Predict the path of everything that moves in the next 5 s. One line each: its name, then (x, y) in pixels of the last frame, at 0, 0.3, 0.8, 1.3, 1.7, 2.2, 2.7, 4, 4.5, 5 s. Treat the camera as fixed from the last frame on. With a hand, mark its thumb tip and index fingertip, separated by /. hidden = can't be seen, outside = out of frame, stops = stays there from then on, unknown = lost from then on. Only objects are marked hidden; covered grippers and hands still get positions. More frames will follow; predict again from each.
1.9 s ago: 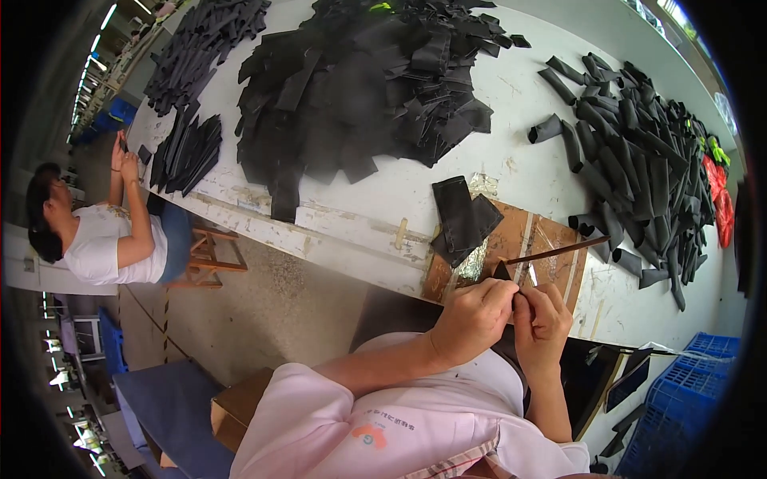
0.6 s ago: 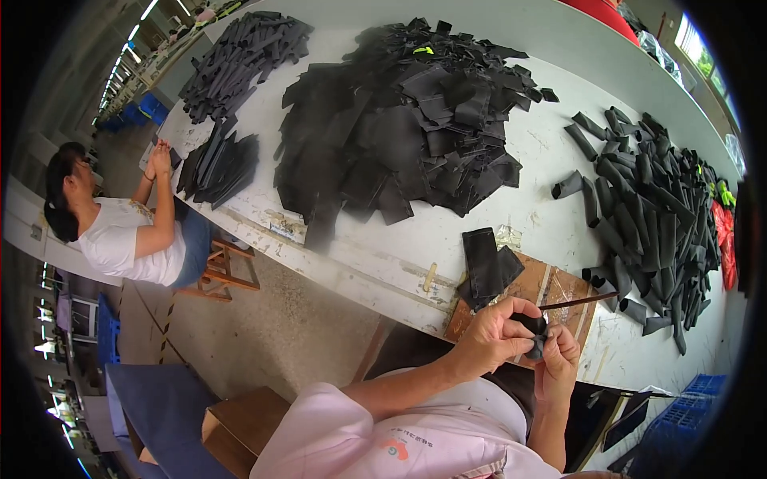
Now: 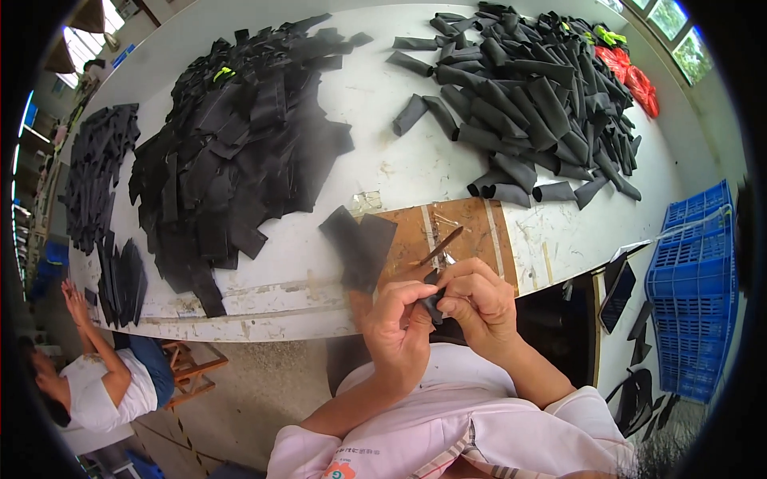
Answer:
black fabric sleeve: (433, 299) (439, 306) (436, 240) (430, 260) (454, 246) (425, 242) (428, 243) hidden hidden hidden
black fabric sleeve: (348, 242) (348, 242) (348, 242) (348, 242) (348, 242) (348, 242) (348, 242) (345, 228) (414, 277) (405, 254)
left hand: (430, 298)/(432, 287) (432, 294)/(424, 288) (396, 225)/(409, 196) (424, 256)/(422, 226) (434, 248)/(436, 236) (440, 237)/(442, 219) (423, 235)/(426, 225) (376, 265)/(363, 245) (394, 286)/(392, 284) (406, 304)/(397, 280)
right hand: (444, 303)/(448, 300) (451, 297)/(455, 295) (463, 215)/(466, 239) (432, 230)/(439, 253) (467, 247)/(466, 228) (438, 267)/(444, 249) (441, 262)/(448, 252) (434, 304)/(431, 316) (419, 301)/(425, 290) (426, 293)/(424, 282)

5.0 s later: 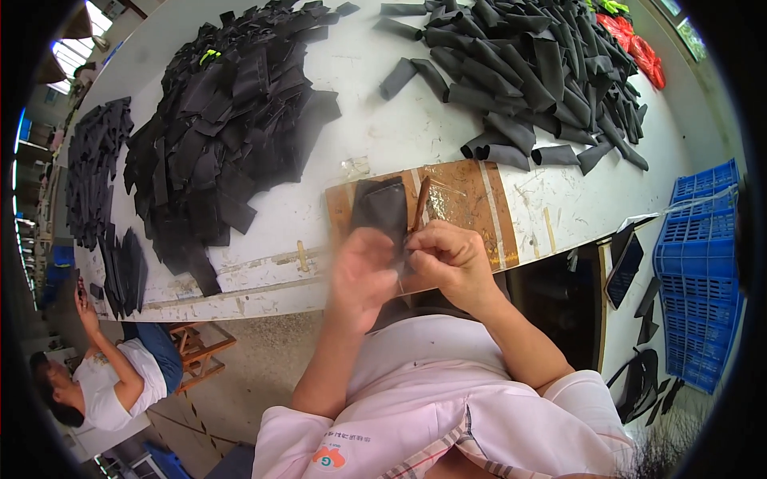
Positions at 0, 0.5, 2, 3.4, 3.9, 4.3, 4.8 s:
black fabric sleeve: (387, 218) (425, 266) (427, 207) (407, 207) (392, 200) (447, 199) (438, 197)
left hand: (392, 272)/(382, 246) (410, 288)/(410, 256) (396, 203)/(400, 165) (406, 205)/(383, 165) (376, 213)/(373, 198) (459, 202)/(447, 187) (459, 205)/(449, 192)
right hand: (415, 260)/(413, 249) (432, 247)/(434, 261) (434, 177)/(423, 202) (429, 180)/(429, 209) (414, 233)/(432, 209) (425, 236)/(430, 218) (416, 227)/(422, 225)

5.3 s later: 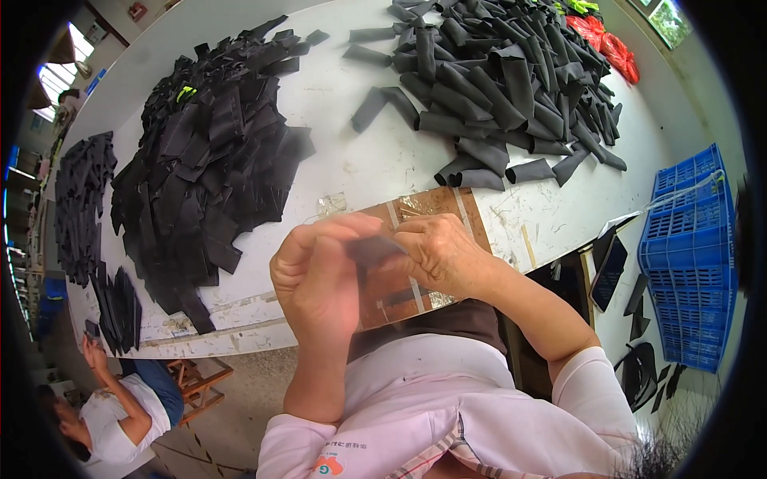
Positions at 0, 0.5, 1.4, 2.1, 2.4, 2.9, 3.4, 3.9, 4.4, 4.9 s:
black fabric sleeve: (374, 250) (496, 46) hidden hidden hidden hidden hidden hidden hidden hidden
black fabric sleeve: hidden (354, 250) (402, 301) (407, 301) (405, 301) (397, 307) (361, 312) (375, 311) (390, 304) (413, 328)
left hand: (322, 239)/(348, 234) (338, 237)/(329, 230) (344, 339)/(352, 310) (369, 337)/(373, 322) (366, 336)/(368, 322) (368, 333)/(372, 326) (376, 335)/(369, 331) (377, 336)/(377, 314) (378, 311)/(373, 294) (416, 339)/(415, 312)
right hand: (401, 269)/(398, 257) (492, 52)/(436, 93) (408, 292)/(401, 290) (412, 291)/(407, 290) (410, 289)/(407, 289) (399, 299)/(397, 300) (379, 350)/(385, 319) (403, 321)/(401, 313) (401, 311)/(406, 318) (416, 313)/(423, 318)

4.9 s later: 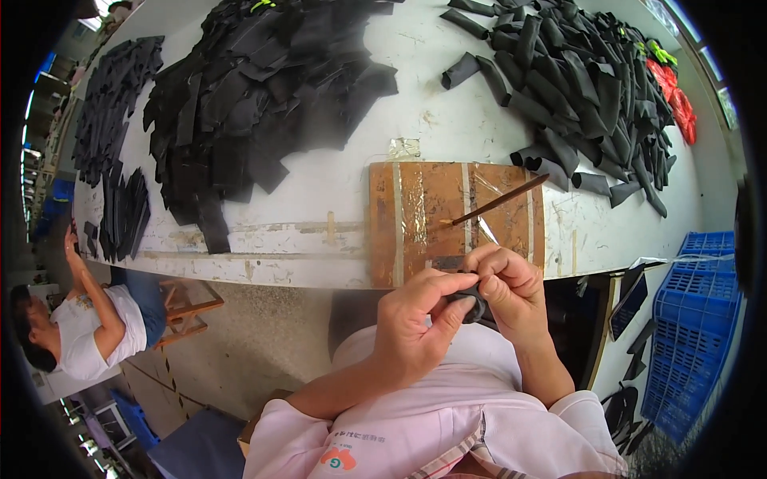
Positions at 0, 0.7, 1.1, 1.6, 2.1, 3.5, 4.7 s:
black fabric sleeve: (469, 299) (532, 195) (481, 174) (520, 198) (524, 208) (506, 208) (481, 186)
left hand: (465, 312)/(472, 283) (483, 155)/(538, 103) (447, 155)/(472, 122) (476, 188)/(496, 160) (485, 197)/(487, 174) (466, 187)/(478, 178) (519, 211)/(514, 181)
right hand: (483, 283)/(484, 290) (565, 159)/(547, 191) (504, 161)/(491, 184) (527, 171)/(518, 201) (517, 182)/(507, 199) (488, 178)/(487, 198) (469, 240)/(492, 215)

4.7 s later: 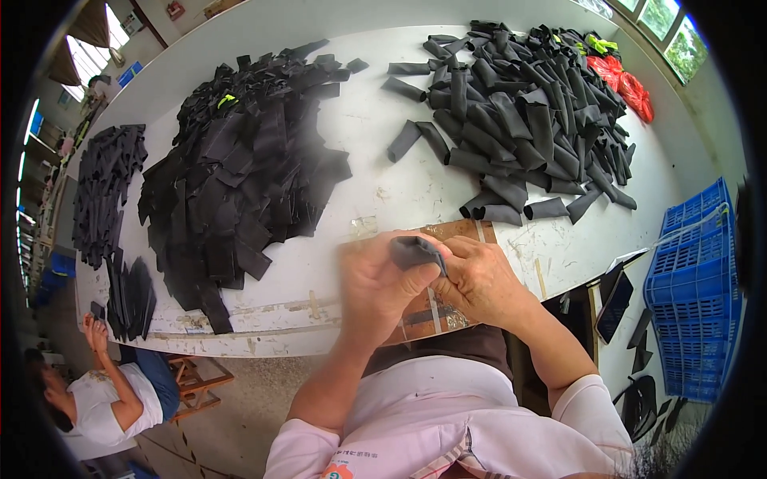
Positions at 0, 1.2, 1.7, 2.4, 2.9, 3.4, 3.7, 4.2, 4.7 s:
black fabric sleeve: (417, 253) (442, 267) (458, 265) (458, 261) (426, 262) (420, 263) (443, 255) hidden hidden
left hand: (440, 272)/(436, 247) (445, 265)/(441, 249) (452, 266)/(458, 245) (451, 262)/(452, 243) (405, 264)/(415, 248) (398, 252)/(402, 243) (416, 254)/(423, 247) (297, 304)/(297, 299) (280, 308)/(279, 305)
right hand: (422, 296)/(440, 271) (426, 293)/(425, 264) (432, 289)/(434, 265) (430, 280)/(432, 266) (430, 285)/(433, 263) (417, 289)/(445, 280) (434, 276)/(450, 270) (492, 151)/(488, 177) (467, 224)/(470, 223)

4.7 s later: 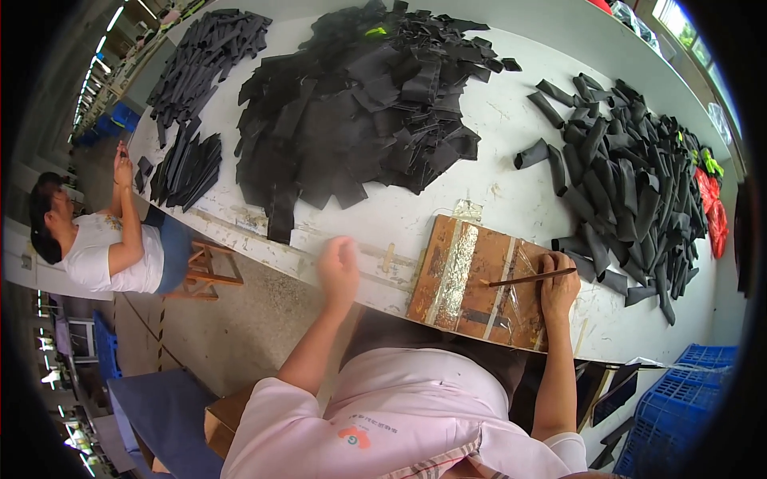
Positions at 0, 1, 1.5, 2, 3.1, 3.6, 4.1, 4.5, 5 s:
bunch of flat black fabric pieces: hidden hidden hidden (398, 70) (448, 254) stops
left hand: (348, 244)/(349, 241) (391, 165)/(406, 145) (409, 97)/(409, 79) (389, 83)/(402, 69) (423, 234)/(433, 199) (425, 183)/(435, 175) (435, 157)/(434, 155) (465, 161)/(454, 146) (449, 142)/(447, 141)

